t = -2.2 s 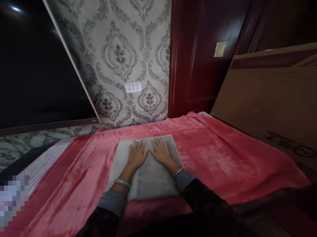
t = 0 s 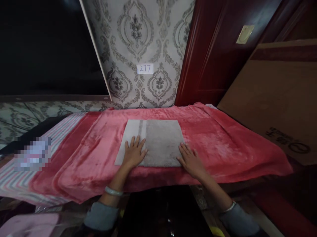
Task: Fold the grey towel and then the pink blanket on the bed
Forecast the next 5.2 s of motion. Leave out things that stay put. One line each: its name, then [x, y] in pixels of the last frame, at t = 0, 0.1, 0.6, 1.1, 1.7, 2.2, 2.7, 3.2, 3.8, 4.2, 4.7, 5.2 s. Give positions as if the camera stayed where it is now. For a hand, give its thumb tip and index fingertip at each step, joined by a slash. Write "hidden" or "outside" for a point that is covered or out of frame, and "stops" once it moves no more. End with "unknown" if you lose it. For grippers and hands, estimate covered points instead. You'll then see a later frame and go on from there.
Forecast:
grey folded towel: [152, 142] [152, 142] [152, 142] [152, 142] [152, 142] [153, 141] [153, 141] [159, 148] [159, 147] [161, 147] [159, 146] [158, 152]
left hand: [145, 150]/[144, 140] [143, 147]/[143, 139] [144, 130]/[143, 125] [144, 129]/[144, 124] [141, 129]/[137, 124] [127, 135]/[125, 136] [128, 128]/[128, 128] [150, 121]/[148, 116] [157, 129]/[156, 123] [153, 139]/[153, 131] [132, 151]/[134, 150] [132, 148]/[136, 145]
right hand: [178, 156]/[178, 146] [176, 148]/[176, 141] [149, 128]/[151, 122] [176, 128]/[178, 122] [180, 152]/[181, 142] [179, 140]/[180, 134] [176, 133]/[175, 133] [177, 158]/[176, 154] [176, 157]/[176, 155] [178, 159]/[175, 158] [170, 156]/[171, 153] [179, 170]/[176, 177]

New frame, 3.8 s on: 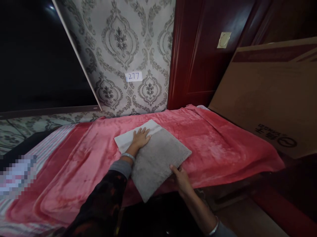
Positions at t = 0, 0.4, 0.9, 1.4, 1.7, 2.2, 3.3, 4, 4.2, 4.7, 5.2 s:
grey folded towel: [152, 155] [154, 156] [150, 155] [150, 162] [149, 162] [151, 155] [153, 148] stops
left hand: [150, 135]/[149, 130] [147, 146]/[146, 138] [123, 162]/[126, 161] [124, 160]/[128, 156] [122, 156]/[128, 152] [120, 144]/[125, 139] [150, 136]/[149, 130] [131, 137]/[128, 134] [145, 145]/[141, 136] [142, 160]/[142, 151] [147, 176]/[144, 162]
right hand: [169, 164]/[171, 162] [171, 167]/[169, 165] [163, 165]/[164, 161] [172, 180]/[170, 186] [172, 142]/[172, 141] [166, 133]/[165, 131] [151, 129]/[149, 124] [162, 129]/[163, 125] [162, 139]/[162, 131] [176, 151]/[176, 142] [186, 159]/[186, 158]

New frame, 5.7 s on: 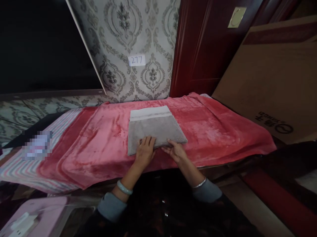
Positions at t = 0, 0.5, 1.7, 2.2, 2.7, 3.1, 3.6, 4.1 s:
grey folded towel: [154, 128] [154, 131] [152, 129] [173, 110] [161, 124] [160, 130] [160, 129] [162, 132]
left hand: [153, 147]/[155, 138] [147, 151]/[152, 146] unknown
right hand: [166, 139]/[168, 136] [171, 148]/[170, 147] [166, 143]/[163, 141] [178, 145]/[179, 133] [180, 139]/[178, 137] [177, 139]/[174, 140] [191, 135]/[187, 139] [189, 135]/[189, 138]

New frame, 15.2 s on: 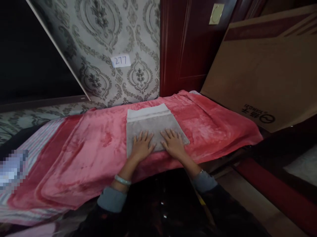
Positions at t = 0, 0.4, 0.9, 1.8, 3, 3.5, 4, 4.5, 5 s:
left hand: [155, 143]/[153, 133] [154, 144]/[150, 135] [133, 133]/[135, 129] [129, 117]/[129, 122] [135, 121]/[130, 117] [145, 125]/[143, 118] [135, 120]/[130, 117] [152, 139]/[151, 129] [131, 146]/[132, 138]
right hand: [161, 140]/[160, 131] [163, 141]/[161, 133] [163, 143]/[161, 135] [165, 110]/[166, 113] [159, 114]/[161, 111] [154, 118]/[152, 114] [160, 115]/[160, 112] [161, 134]/[160, 126] [180, 139]/[178, 132]

